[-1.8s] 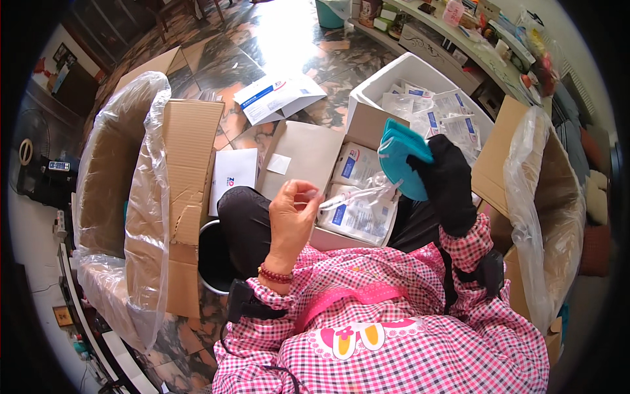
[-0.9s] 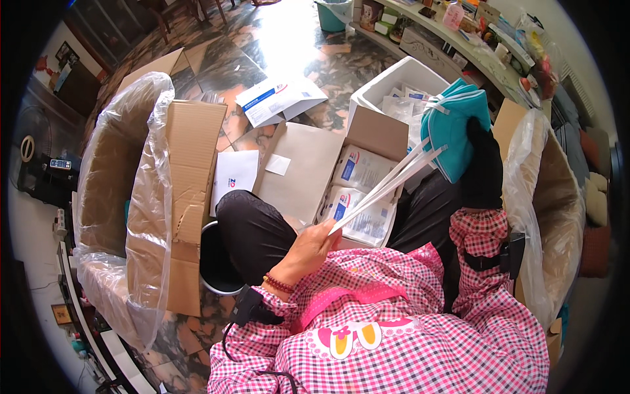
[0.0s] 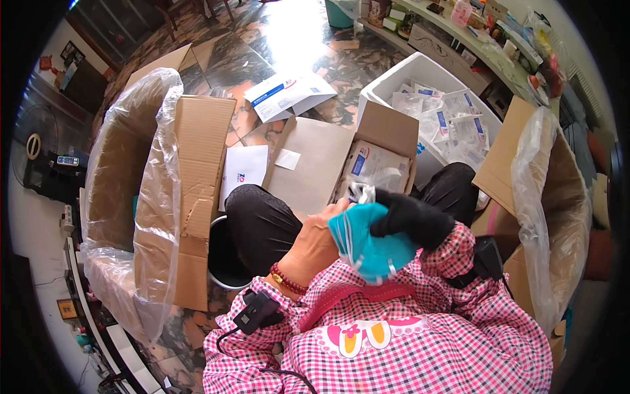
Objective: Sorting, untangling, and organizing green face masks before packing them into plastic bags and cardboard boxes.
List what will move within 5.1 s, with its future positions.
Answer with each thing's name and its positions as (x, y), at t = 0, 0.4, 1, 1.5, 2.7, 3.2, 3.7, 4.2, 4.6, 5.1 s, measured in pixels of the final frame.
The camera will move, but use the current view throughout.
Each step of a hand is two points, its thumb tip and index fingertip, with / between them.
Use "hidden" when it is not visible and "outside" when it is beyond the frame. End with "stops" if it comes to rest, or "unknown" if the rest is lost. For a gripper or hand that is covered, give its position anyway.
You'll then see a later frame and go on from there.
stack of teal face masks: (370, 241) (365, 256) (394, 273) (391, 292) (384, 196) (382, 186) (376, 190) (340, 194) (353, 216) (361, 219)
left hand: (354, 228)/(358, 214) (350, 240)/(347, 229) (381, 296)/(388, 276) (353, 320)/(352, 314) (213, 256)/(226, 248) (220, 254)/(222, 252) (358, 200)/(347, 191) (335, 192)/(325, 182) (350, 205)/(347, 194) (357, 199)/(348, 199)
right hand: (367, 233)/(354, 211) (369, 252)/(361, 242) (398, 255)/(378, 239) (379, 261)/(362, 257) (398, 183)/(388, 180) (398, 181)/(389, 175) (395, 177)/(378, 174) (394, 199)/(398, 185) (373, 207)/(359, 188) (368, 204)/(365, 196)

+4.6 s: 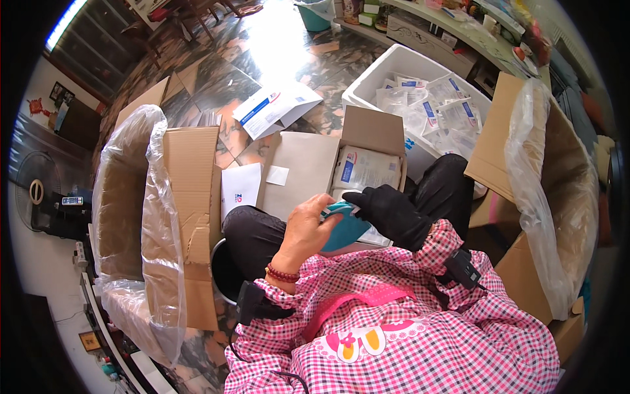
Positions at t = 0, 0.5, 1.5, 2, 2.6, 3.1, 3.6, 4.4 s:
stack of teal face masks: (344, 226) (352, 228) (309, 218) (338, 237) (326, 231) (289, 216) (319, 239) (280, 214)
bunch of white elastic straps: hidden hidden hidden (346, 208) hidden hidden (329, 198) (351, 214)
left hand: (339, 216)/(334, 205) (345, 209)/(337, 209) (299, 193)/(300, 201) (332, 195)/(324, 206) (325, 187)/(318, 203) (261, 172)/(275, 189) (317, 190)/(311, 204) (250, 171)/(264, 178)
right hand: (363, 214)/(346, 197) (358, 211)/(353, 204) (359, 273)/(362, 272) (349, 215)/(340, 193) (349, 254)/(347, 249) (366, 237)/(360, 229) (329, 211)/(324, 204) (349, 230)/(339, 214)

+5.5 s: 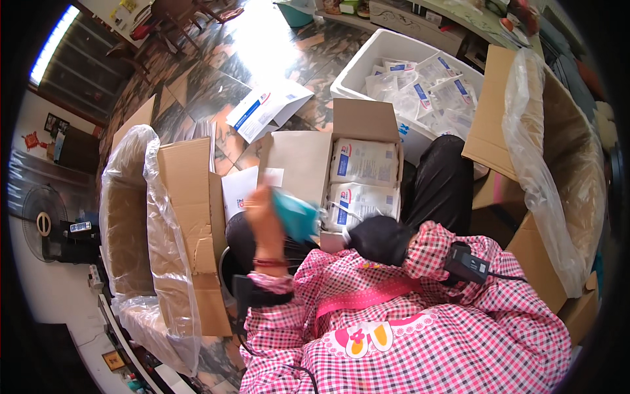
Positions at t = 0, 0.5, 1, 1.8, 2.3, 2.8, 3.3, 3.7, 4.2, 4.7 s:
stack of teal face masks: (294, 215) (258, 223) (280, 217) (323, 221) (358, 205) (351, 211) (350, 234) (337, 232) (336, 223) (340, 222)
bunch of white elastic straps: (345, 232) (419, 196) (597, 145) hidden hidden hidden hidden hidden hidden hidden
bunch of white elastic straps: hidden (307, 207) (325, 199) (360, 197) (365, 176) (364, 189) hidden hidden hidden (340, 183)
left hand: (261, 182)/(271, 194) (224, 172)/(253, 203) (255, 159)/(277, 195) (290, 175)/(322, 190) (362, 199)/(343, 180) (344, 208)/(338, 194) (336, 206)/(335, 197) (331, 182)/(325, 197) (320, 178)/(320, 199) (326, 178)/(323, 192)
right hand: (348, 252)/(355, 243) (466, 163)/(450, 137) unknown

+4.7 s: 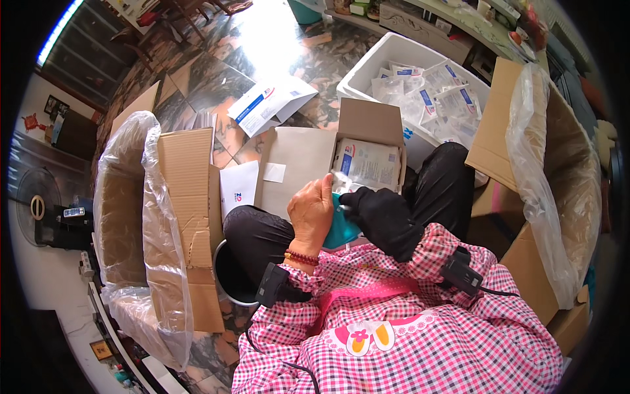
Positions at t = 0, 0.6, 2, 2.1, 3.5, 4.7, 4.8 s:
stack of teal face masks: (341, 222) (293, 201) (331, 222) (332, 222) (331, 224) (328, 219) (328, 217)
left hand: (329, 177)/(325, 191) (261, 158)/(272, 179) (326, 172)/(320, 192) (326, 172)/(320, 192) (336, 181)/(329, 192) (323, 174)/(313, 189) (319, 172)/(314, 189)
right hand: (347, 222)/(344, 202) (355, 253)/(347, 251) (346, 228)/(342, 223) (346, 231)/(342, 226) (359, 206)/(354, 199) (340, 194)/(335, 192) (344, 190)/(337, 189)

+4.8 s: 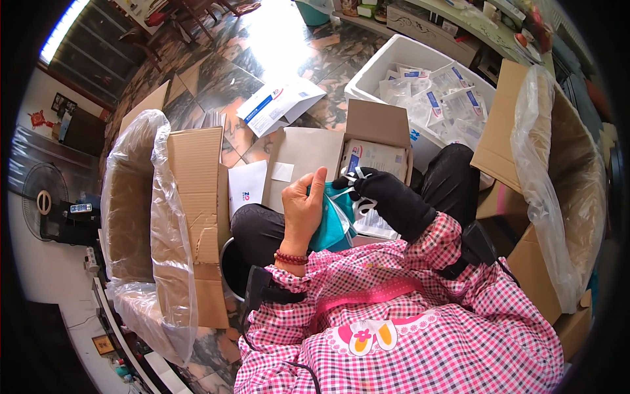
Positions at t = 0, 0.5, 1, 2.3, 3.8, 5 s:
stack of teal face masks: (334, 217) (250, 204) (269, 227) hidden hidden hidden
bunch of white elastic straps: (357, 187) (366, 250) (371, 217) hidden hidden hidden
bunch of clear plastic mask packets: (376, 158) (376, 158) (376, 158) (376, 158) (365, 151) (382, 234)
left hand: (326, 172)/(321, 189) (226, 169)/(248, 181) (253, 183)/(264, 200) (130, 215)/(126, 217) (354, 184)/(339, 174) (347, 201)/(349, 219)
right hand: (350, 189)/(343, 189) (358, 227)/(359, 234) (374, 185)/(369, 188) (577, 159)/(580, 158) (380, 138)/(381, 131) (357, 243)/(358, 239)

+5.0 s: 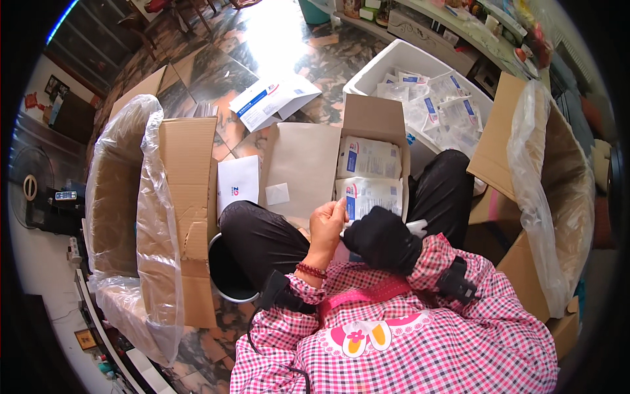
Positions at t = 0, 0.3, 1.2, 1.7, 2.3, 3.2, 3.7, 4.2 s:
bunch of clear plastic mask packets: (379, 234) (382, 230) (382, 228) (384, 225) (365, 194) (388, 180) (438, 137) (409, 171)
single teal face mask with white straps: hidden hidden (383, 231) (383, 229) (361, 201) (390, 187) (352, 188) hidden
teal face masks with white straps: hidden hidden hidden hidden hidden hidden (439, 108) (386, 179)
left hand: (344, 200)/(345, 218) (349, 186)/(349, 205) (367, 217)/(363, 206) (374, 223)/(364, 206) (348, 207)/(349, 190) (371, 201)/(366, 189) (349, 196)/(344, 193) (367, 181)/(364, 171)
right hand: (354, 242)/(356, 239) (364, 236)/(370, 235) (383, 204)/(388, 197) (378, 193)/(386, 191) (393, 178)/(394, 167) (420, 160)/(423, 158) (476, 132)/(474, 121) (445, 147)/(441, 138)

